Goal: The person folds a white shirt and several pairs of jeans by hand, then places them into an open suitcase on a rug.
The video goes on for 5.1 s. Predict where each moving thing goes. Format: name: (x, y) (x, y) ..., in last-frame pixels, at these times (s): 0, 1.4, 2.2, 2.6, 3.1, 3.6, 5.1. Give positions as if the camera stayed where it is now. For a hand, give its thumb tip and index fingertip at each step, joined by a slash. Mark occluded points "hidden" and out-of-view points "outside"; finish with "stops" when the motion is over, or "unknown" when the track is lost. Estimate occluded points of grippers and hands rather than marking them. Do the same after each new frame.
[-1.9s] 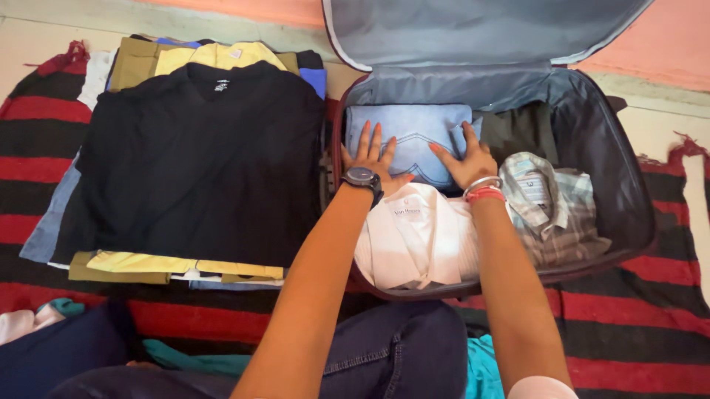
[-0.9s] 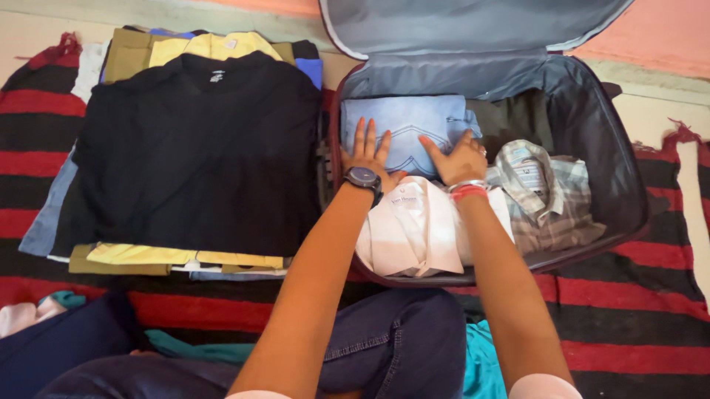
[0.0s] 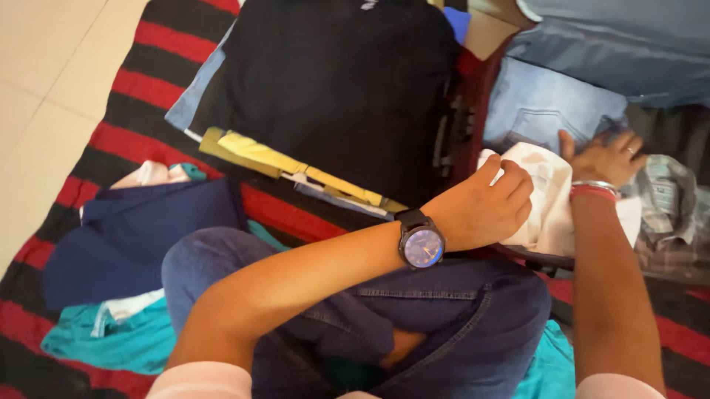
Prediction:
black t-shirt: (338, 89) (338, 89) (338, 89) (338, 89) (338, 89) (334, 83) (310, 99)
left hand: (510, 205)/(507, 186) (381, 211)/(379, 203) (376, 213)/(377, 203) (371, 206)/(367, 192) (360, 193)/(355, 173) (361, 190)/(357, 169) (390, 180)/(389, 171)
right hand: (562, 134)/(606, 134) (508, 107)/(552, 90) (386, 147)/(385, 126) (376, 201)/(371, 160) (380, 185)/(387, 168) (378, 182)/(409, 163) (412, 153)/(401, 153)

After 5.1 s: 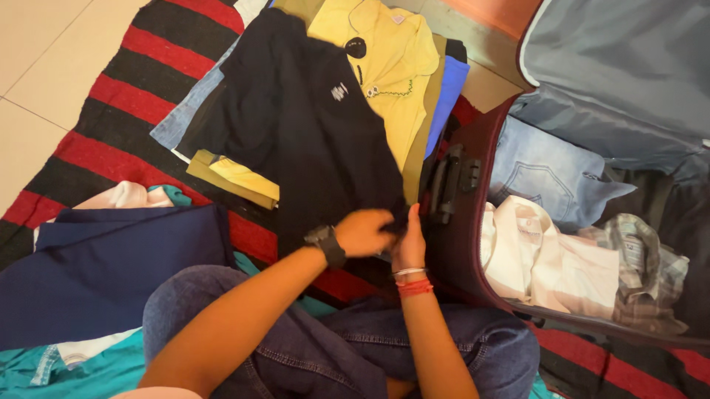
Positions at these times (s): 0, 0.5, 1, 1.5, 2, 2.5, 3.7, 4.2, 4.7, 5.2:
black t-shirt: (311, 139) (309, 172) (309, 232) (415, 280) (418, 279) (348, 121) (344, 127) (347, 267) (416, 178) (387, 166)
left hand: (394, 234)/(391, 224) (370, 371)/(377, 355) unknown
right hand: (414, 207)/(400, 203) (386, 211)/(377, 199) (352, 242)/(354, 219) (514, 263)/(538, 231) (467, 285)/(500, 236) (359, 262)/(375, 235) (368, 231)/(370, 202) (377, 358)/(357, 361) (424, 225)/(439, 194) (374, 236)/(396, 229)

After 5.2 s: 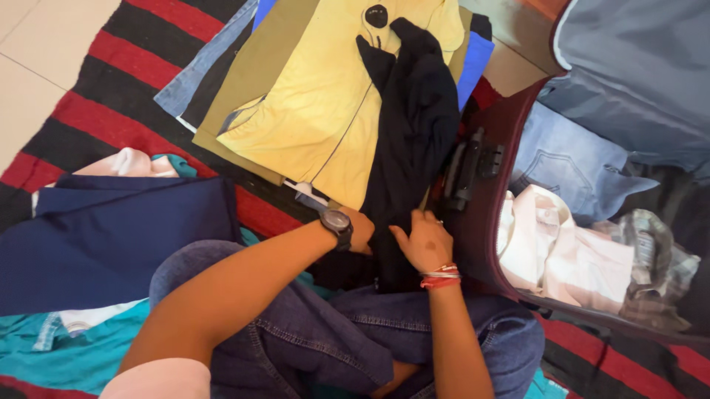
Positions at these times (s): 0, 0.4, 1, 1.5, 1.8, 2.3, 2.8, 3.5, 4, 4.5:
black t-shirt: (408, 150) (389, 143) (297, 136) (294, 217) (302, 172) (293, 191) (352, 92) (311, 138) (322, 119) outside
left hand: (373, 250)/(359, 233) (307, 75)/(310, 74) (397, 225)/(379, 212) (357, 146)/(350, 133) (183, 33)/(196, 31) (134, 13)/(131, 17) outside (84, 187)/(63, 177) outside outside
right hand: (394, 223)/(417, 216) (471, 193)/(470, 193) (353, 293)/(340, 235) outside/(334, 384) (404, 329)/(413, 294) (489, 238)/(484, 229) unknown

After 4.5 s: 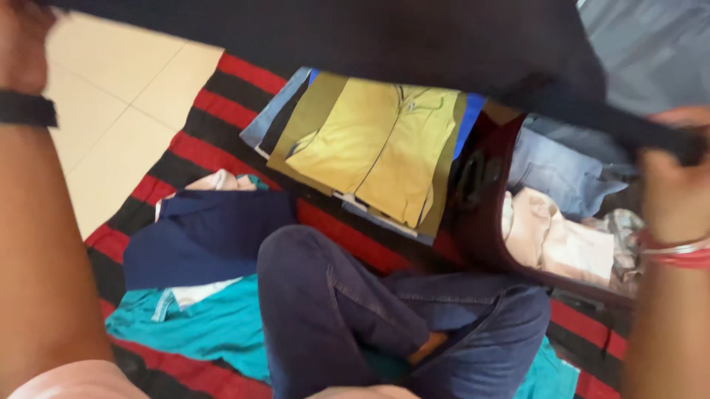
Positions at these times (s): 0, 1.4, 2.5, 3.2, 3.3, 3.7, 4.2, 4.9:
black t-shirt: (377, 33) (327, 152) (315, 157) (317, 151) (319, 154) (318, 150) (325, 149) (320, 160)
left hand: outside (293, 271)/(283, 244) (226, 275)/(205, 256) (183, 244)/(152, 218) (193, 238)/(194, 207) (198, 227)/(198, 227) (203, 237)/(214, 206) (224, 255)/(224, 236)
right hand: (654, 137)/(663, 114) (411, 277)/(415, 263) (404, 271)/(406, 260) (408, 278)/(408, 267) stops

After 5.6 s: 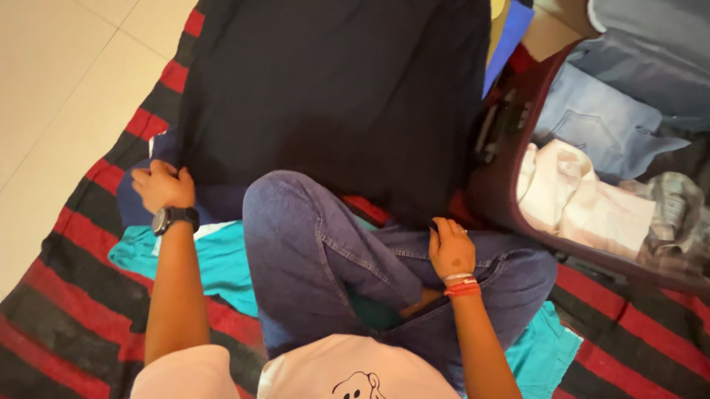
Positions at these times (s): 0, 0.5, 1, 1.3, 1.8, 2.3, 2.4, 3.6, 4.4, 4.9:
black t-shirt: (338, 89) (347, 66) (342, 60) (342, 60) (350, 63) (348, 71) (345, 71) (313, 103) (317, 99) (322, 107)
left hand: (184, 171)/(168, 171) (189, 65)/(165, 50) (317, 163)/(311, 150) (213, 127)/(194, 123) (229, 107)/(217, 123) (231, 117)/(218, 124) (228, 110)/(219, 117) (158, 151)/(132, 145) (162, 122)/(158, 131) (225, 137)/(225, 127)
right hand: (433, 230)/(435, 221) (475, 97)/(510, 62) (403, 223)/(407, 210) (436, 183)/(450, 167) (459, 154)/(473, 150) (461, 148)/(477, 159) (464, 146)/(478, 158) (444, 213)/(449, 214) (446, 205)/(452, 212) (439, 222)/(453, 214)

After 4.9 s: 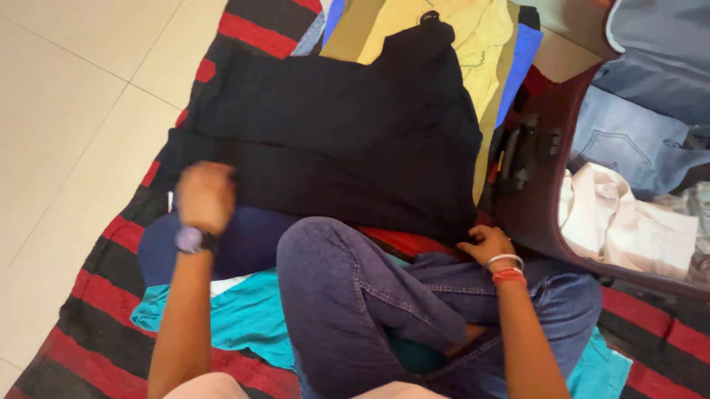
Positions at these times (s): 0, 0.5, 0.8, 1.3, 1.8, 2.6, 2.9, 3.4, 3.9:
black t-shirt: (327, 139) (336, 130) (325, 130) (333, 125) (329, 128) (329, 136) (334, 127) stops
left hand: (229, 183)/(227, 172) (297, 206)/(295, 201) (420, 146)/(418, 129) (422, 137)/(417, 128) (417, 117)/(414, 109) (421, 126)/(422, 116) (428, 136)/(422, 122) (414, 153)/(420, 148) (380, 164)/(376, 155)
right hand: (459, 243)/(472, 232) (461, 229)/(471, 220) (462, 242)/(467, 228) (466, 246)/(473, 230) (471, 235)/(476, 226) (482, 235)/(491, 228) stops

